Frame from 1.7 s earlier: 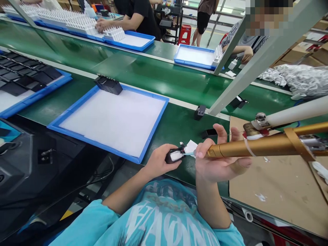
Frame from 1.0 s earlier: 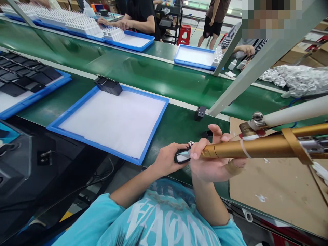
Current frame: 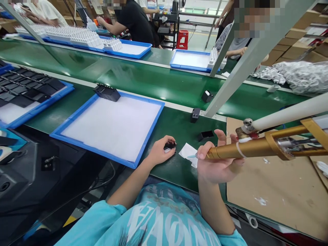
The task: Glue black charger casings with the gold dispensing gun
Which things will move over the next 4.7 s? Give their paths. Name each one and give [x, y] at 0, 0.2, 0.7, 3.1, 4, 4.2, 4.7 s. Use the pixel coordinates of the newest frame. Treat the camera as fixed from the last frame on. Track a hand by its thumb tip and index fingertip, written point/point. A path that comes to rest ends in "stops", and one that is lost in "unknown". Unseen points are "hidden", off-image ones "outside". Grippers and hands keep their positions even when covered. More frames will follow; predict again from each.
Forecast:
gold dispensing gun: [254, 147] [254, 147] [254, 148] [246, 153] [254, 147] [253, 146] [247, 144]
black charger casing: [170, 146] [170, 148] [169, 152] [120, 97] stops
black charger casing: [207, 96] [207, 96] [207, 96] [165, 83] [170, 153] [170, 153] [165, 158]
left hand: [174, 149]/[176, 143] [171, 151]/[177, 145] [174, 150]/[177, 146] [165, 91]/[164, 87] [174, 160]/[179, 141] [174, 159]/[180, 148] [169, 160]/[167, 151]
right hand: [244, 157]/[233, 138] [245, 157]/[235, 139] [245, 157]/[234, 138] [241, 160]/[230, 140] [237, 159]/[235, 139] [237, 157]/[235, 138] [232, 155]/[225, 129]

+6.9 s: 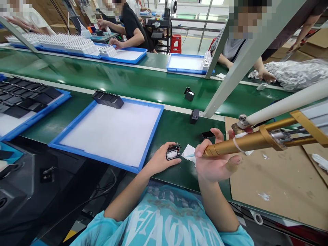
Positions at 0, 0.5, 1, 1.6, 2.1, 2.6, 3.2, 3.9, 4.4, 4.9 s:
gold dispensing gun: [249, 142] [255, 144] [255, 147] [253, 150] [255, 146] [254, 147] [256, 146] hidden hidden [250, 150]
black charger casing: [173, 153] [173, 151] [172, 152] [172, 154] [171, 151] [162, 151] [155, 146] [122, 103] stops
black charger casing: [189, 95] [189, 95] [189, 95] [189, 95] [189, 95] [189, 95] [189, 95] [189, 95] [130, 67] [156, 117]
left hand: [180, 159]/[177, 145] [175, 150]/[180, 145] [172, 154]/[177, 144] [176, 154]/[176, 151] [169, 140]/[172, 140] [158, 141]/[165, 139] [155, 138]/[158, 135] [133, 93]/[125, 80] [139, 84]/[136, 83] [156, 124]/[160, 115]
right hand: [239, 155]/[231, 132] [248, 156]/[237, 137] [246, 156]/[241, 138] [246, 158]/[239, 138] [247, 157]/[243, 139] [246, 157]/[240, 137] [245, 155]/[240, 137] unknown

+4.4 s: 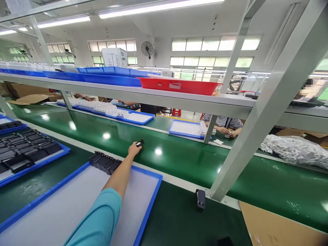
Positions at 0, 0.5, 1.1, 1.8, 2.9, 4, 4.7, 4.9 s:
black charger casing: [139, 144] [154, 210] outside outside outside outside outside outside
left hand: [143, 145]/[141, 143] [151, 215]/[159, 198] outside outside outside outside outside outside

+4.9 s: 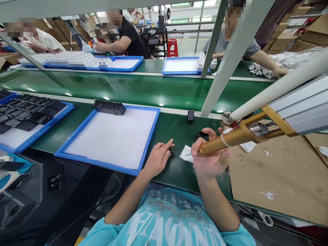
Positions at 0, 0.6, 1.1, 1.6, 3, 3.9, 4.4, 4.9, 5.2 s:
black charger casing: [171, 152] [172, 156] [168, 156] [165, 160] [164, 152] [126, 110] stops
left hand: [169, 152]/[174, 140] [176, 156]/[175, 148] [166, 148]/[169, 146] [161, 147]/[170, 146] [160, 143]/[165, 140] [132, 112]/[130, 107] [173, 119]/[173, 101] [180, 121]/[180, 115] [194, 121]/[193, 110]

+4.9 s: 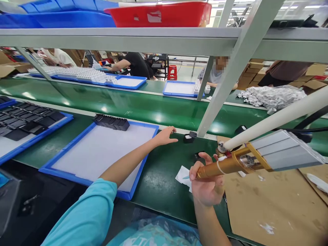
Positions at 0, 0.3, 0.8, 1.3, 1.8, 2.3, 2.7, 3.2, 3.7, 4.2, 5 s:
gold dispensing gun: [228, 165] [228, 162] [227, 166] [228, 164] [222, 167] [221, 168] [216, 168] [218, 165] [227, 164] stops
black charger casing: [189, 138] [191, 135] [166, 175] [164, 179] [165, 183] [165, 184] [169, 185] [168, 181] [167, 174] [168, 179] [169, 181]
left hand: [178, 140]/[178, 134] [191, 141]/[191, 130] [167, 179]/[167, 169] [168, 183]/[168, 170] [170, 188]/[168, 177] [171, 189]/[169, 178] [177, 188]/[174, 176] [173, 186]/[173, 173] [172, 176]/[174, 169] [171, 181]/[176, 169] [170, 175]/[172, 170]
right hand: [221, 177]/[214, 156] [219, 176]/[213, 157] [219, 178]/[213, 159] [215, 174]/[212, 156] [209, 179]/[202, 154] [210, 180]/[204, 154] [204, 180]/[194, 157] [213, 181]/[201, 156] [220, 177]/[214, 156] stops

